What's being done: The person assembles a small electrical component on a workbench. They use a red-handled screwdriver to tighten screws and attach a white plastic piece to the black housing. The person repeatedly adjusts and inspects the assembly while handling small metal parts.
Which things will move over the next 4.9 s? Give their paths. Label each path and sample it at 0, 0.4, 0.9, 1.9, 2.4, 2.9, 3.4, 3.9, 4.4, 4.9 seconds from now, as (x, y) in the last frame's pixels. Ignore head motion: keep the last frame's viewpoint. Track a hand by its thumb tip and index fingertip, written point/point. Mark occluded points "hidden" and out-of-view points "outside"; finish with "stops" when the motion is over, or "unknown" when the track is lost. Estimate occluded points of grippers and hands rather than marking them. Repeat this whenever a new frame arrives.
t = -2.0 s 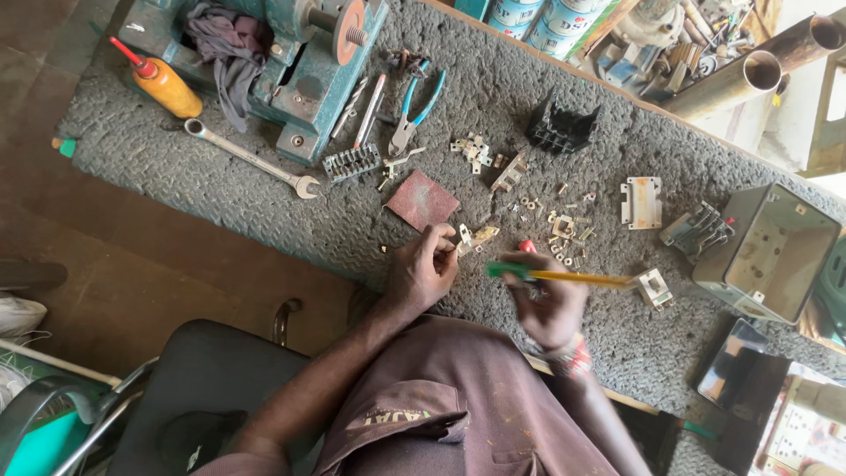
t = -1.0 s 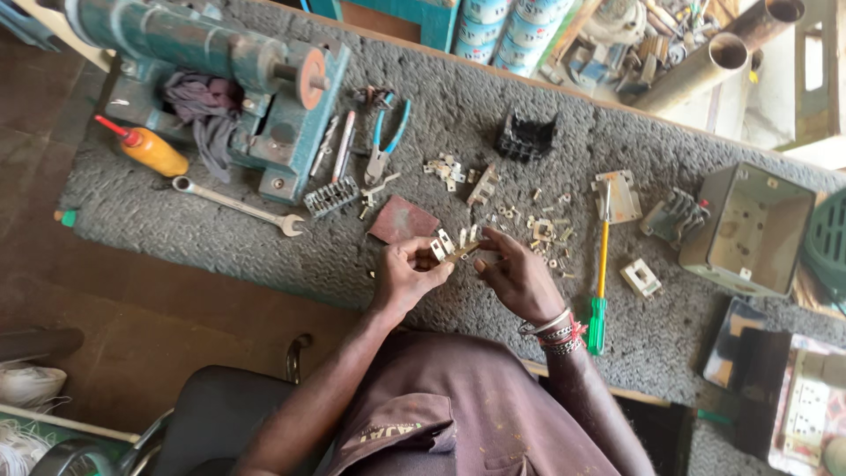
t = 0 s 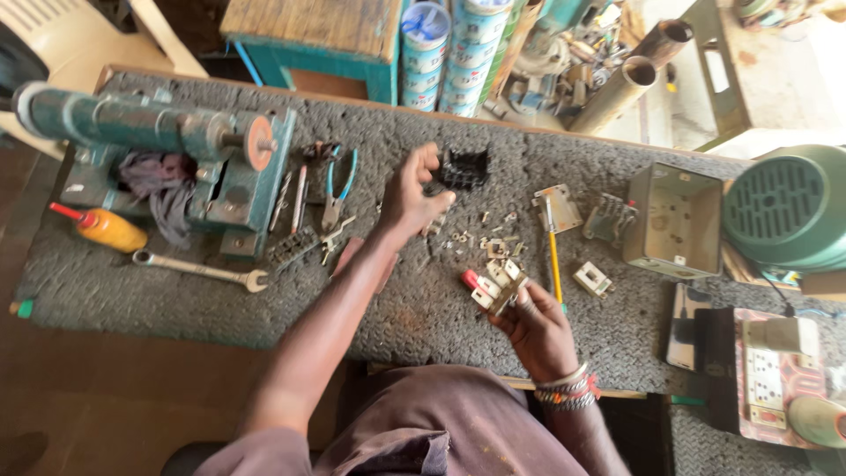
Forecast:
black plastic housing: (464, 169) (464, 167) (459, 264) (445, 290) (441, 285) (436, 274) (427, 268) stops
whitish plastic bar with metal contacts: (500, 288) (515, 300) (523, 259) (454, 277) (451, 269) (453, 264) (446, 262) (444, 259) stops
left hand: (461, 193)/(440, 138) (471, 187)/(465, 130) (426, 279)/(458, 217) (404, 290)/(447, 233) (405, 293)/(442, 245) (421, 301)/(434, 245) (416, 298)/(424, 240) stops
right hand: (526, 290)/(504, 279) (539, 304)/(520, 287) (553, 266)/(536, 239) (464, 280)/(456, 262) (459, 275)/(453, 258) (449, 274)/(440, 258) (444, 273)/(433, 263) (438, 271)/(423, 257) stops

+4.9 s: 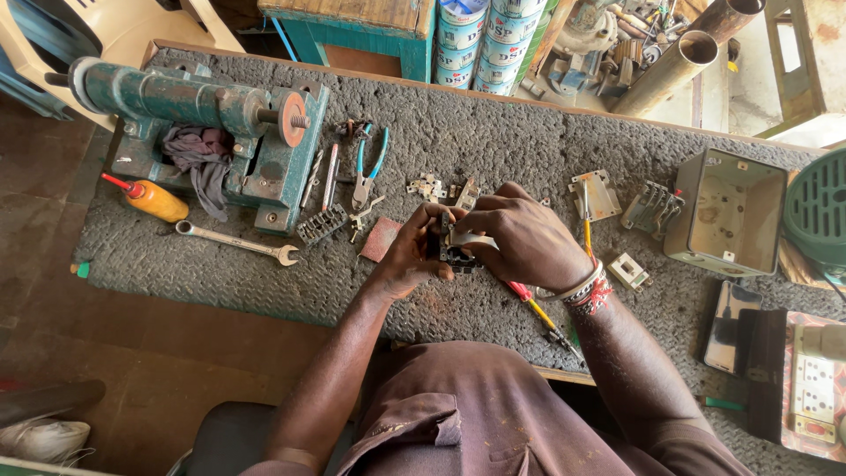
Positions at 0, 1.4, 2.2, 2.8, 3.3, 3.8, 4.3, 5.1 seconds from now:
black plastic housing: (452, 246) (458, 242) (458, 241) (452, 240) (460, 240) (474, 253) (474, 274) (458, 267)
whitish plastic bar with metal contacts: (471, 239) (470, 237) (466, 234) (461, 239) (460, 237) (476, 257) (476, 271) (457, 265)
left hand: (448, 277)/(455, 217) (447, 274)/(456, 212) (445, 270)/(455, 209) (433, 273)/(446, 212) (441, 261)/(440, 220) (453, 284)/(449, 237) (462, 267)/(466, 234) (451, 268)/(445, 229)
right hand: (462, 252)/(452, 241) (468, 249)/(459, 233) (464, 244)/(457, 234) (462, 256)/(451, 232) (483, 232)/(478, 208) (499, 279)/(500, 211) (506, 283)/(487, 227) (529, 304)/(541, 297)

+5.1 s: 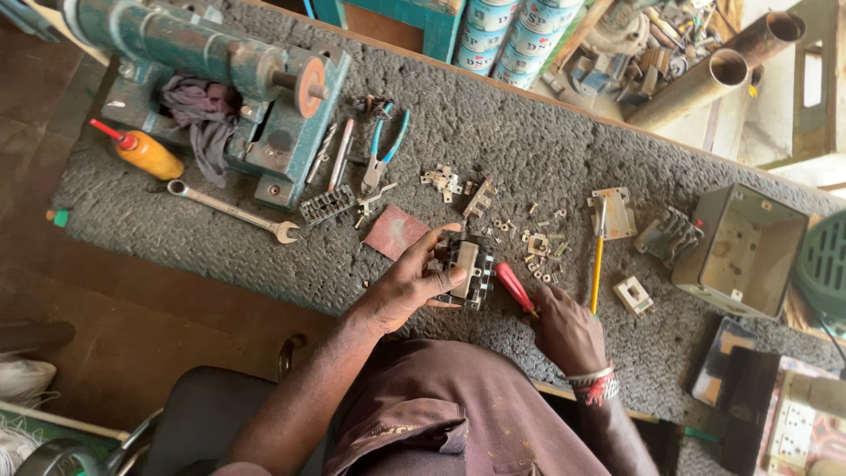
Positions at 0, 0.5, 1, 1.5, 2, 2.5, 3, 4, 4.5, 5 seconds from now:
red-handled screwdriver: (527, 305) (619, 256) (583, 284) (546, 275) (509, 252) (504, 239) (512, 244) (503, 255) (500, 249) (552, 262)
black plastic housing: (465, 270) (456, 253) (459, 243) (452, 245) (451, 244) (450, 244) (453, 244) (449, 246) (446, 245) (455, 253)
whitish plastic bar with metal contacts: (464, 268) (460, 252) (463, 245) (453, 246) (452, 246) (449, 246) (450, 245) (447, 247) (444, 246) (455, 255)
left hand: (459, 272)/(456, 228) (472, 276)/(457, 224) (464, 267)/(444, 216) (458, 258)/(435, 233) (456, 255)/(443, 249) (454, 254)/(443, 249) (455, 254)/(443, 251) (453, 254)/(440, 247) (452, 255)/(438, 248) (453, 261)/(447, 254)
right hand: (527, 312)/(539, 307) (595, 265)/(602, 244) (551, 278)/(581, 266) (515, 263)/(541, 256) (481, 248)/(497, 236) (476, 239)/(489, 228) (489, 246)/(501, 236) (480, 256)/(489, 241) (479, 252)/(492, 240) (517, 257)/(533, 248)

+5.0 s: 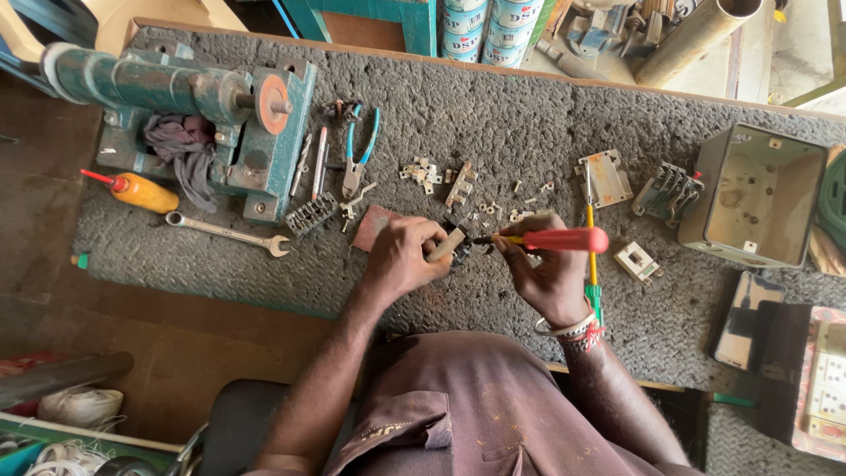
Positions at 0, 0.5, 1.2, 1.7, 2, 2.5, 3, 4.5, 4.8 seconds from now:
red-handled screwdriver: (534, 239) (517, 282) (484, 233) (498, 240) (494, 239) (499, 239) (503, 261) (546, 245) (562, 244)
black plastic housing: (447, 243) (450, 238) (461, 233) stops
whitish plastic bar with metal contacts: (447, 245) (447, 235) (458, 229) stops
left hand: (446, 251)/(438, 245) (442, 241)/(436, 234) (444, 234)/(442, 233) (449, 240)/(444, 234) stops
right hand: (501, 239)/(514, 228) (489, 270)/(507, 267) (481, 236)/(468, 230) (482, 241)/(471, 234) (482, 242)/(472, 235) (484, 242)/(475, 235) (493, 253)/(477, 250) (515, 241)/(522, 240) (522, 243)/(536, 236)

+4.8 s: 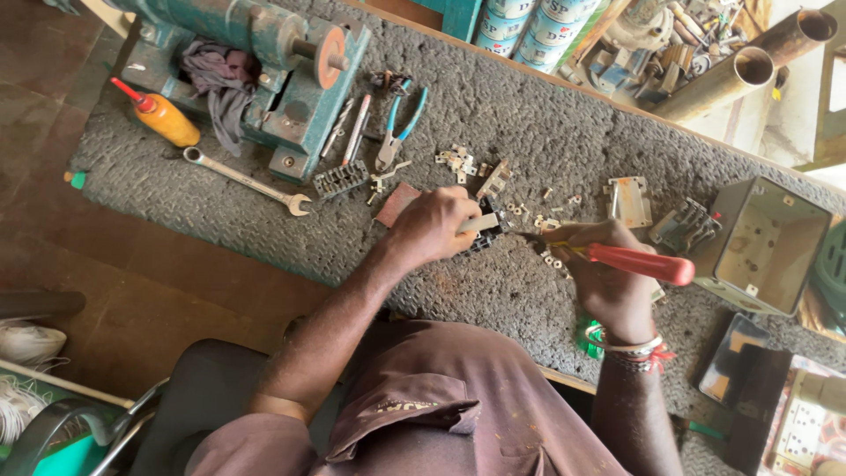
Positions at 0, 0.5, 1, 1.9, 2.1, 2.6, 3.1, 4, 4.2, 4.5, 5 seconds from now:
red-handled screwdriver: (598, 253) (567, 230) (530, 180) (489, 156) (500, 160) (503, 156) (582, 169) (562, 279) (543, 286) (538, 284) (521, 278)
right hand: (556, 246)/(574, 241) (532, 229)/(544, 216) (519, 201)/(515, 180) (497, 180)/(490, 148) (499, 189)/(495, 161) (501, 189)/(500, 158) (551, 194)/(564, 163) (535, 267)/(552, 263) (515, 274)/(532, 272) (508, 271)/(526, 267) (496, 263)/(507, 256)

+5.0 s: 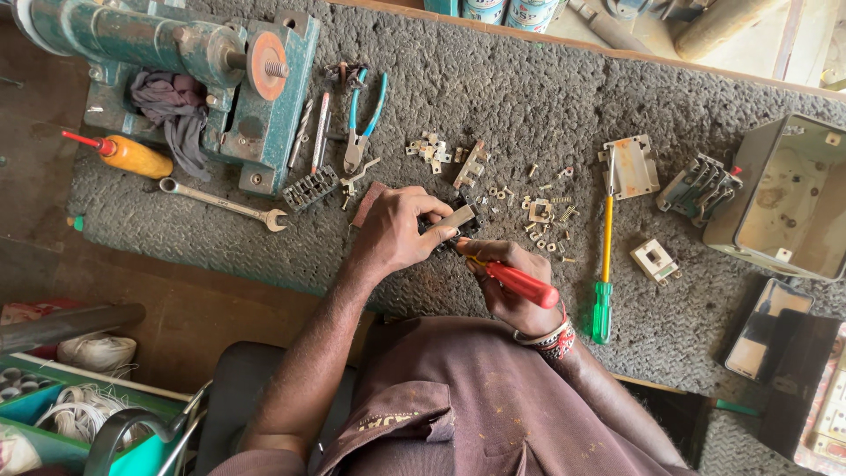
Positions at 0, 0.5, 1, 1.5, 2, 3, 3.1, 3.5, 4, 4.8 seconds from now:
red-handled screwdriver: (502, 274) (498, 270) (547, 272) (560, 270) (531, 243) (516, 275) stops
left hand: (451, 231)/(447, 216) (453, 232)/(448, 219) (456, 234)/(448, 221) (453, 234)/(448, 221) (460, 259)/(431, 197) (454, 264)/(428, 185) stops
right hand: (475, 260)/(483, 253) (472, 264)/(476, 250) (515, 263)/(532, 258) (527, 262)/(547, 252) (531, 257)/(538, 234) (464, 243)/(440, 211) (467, 245)/(440, 214) (474, 242)/(450, 213) (476, 243)/(452, 214) (475, 232)/(448, 205)

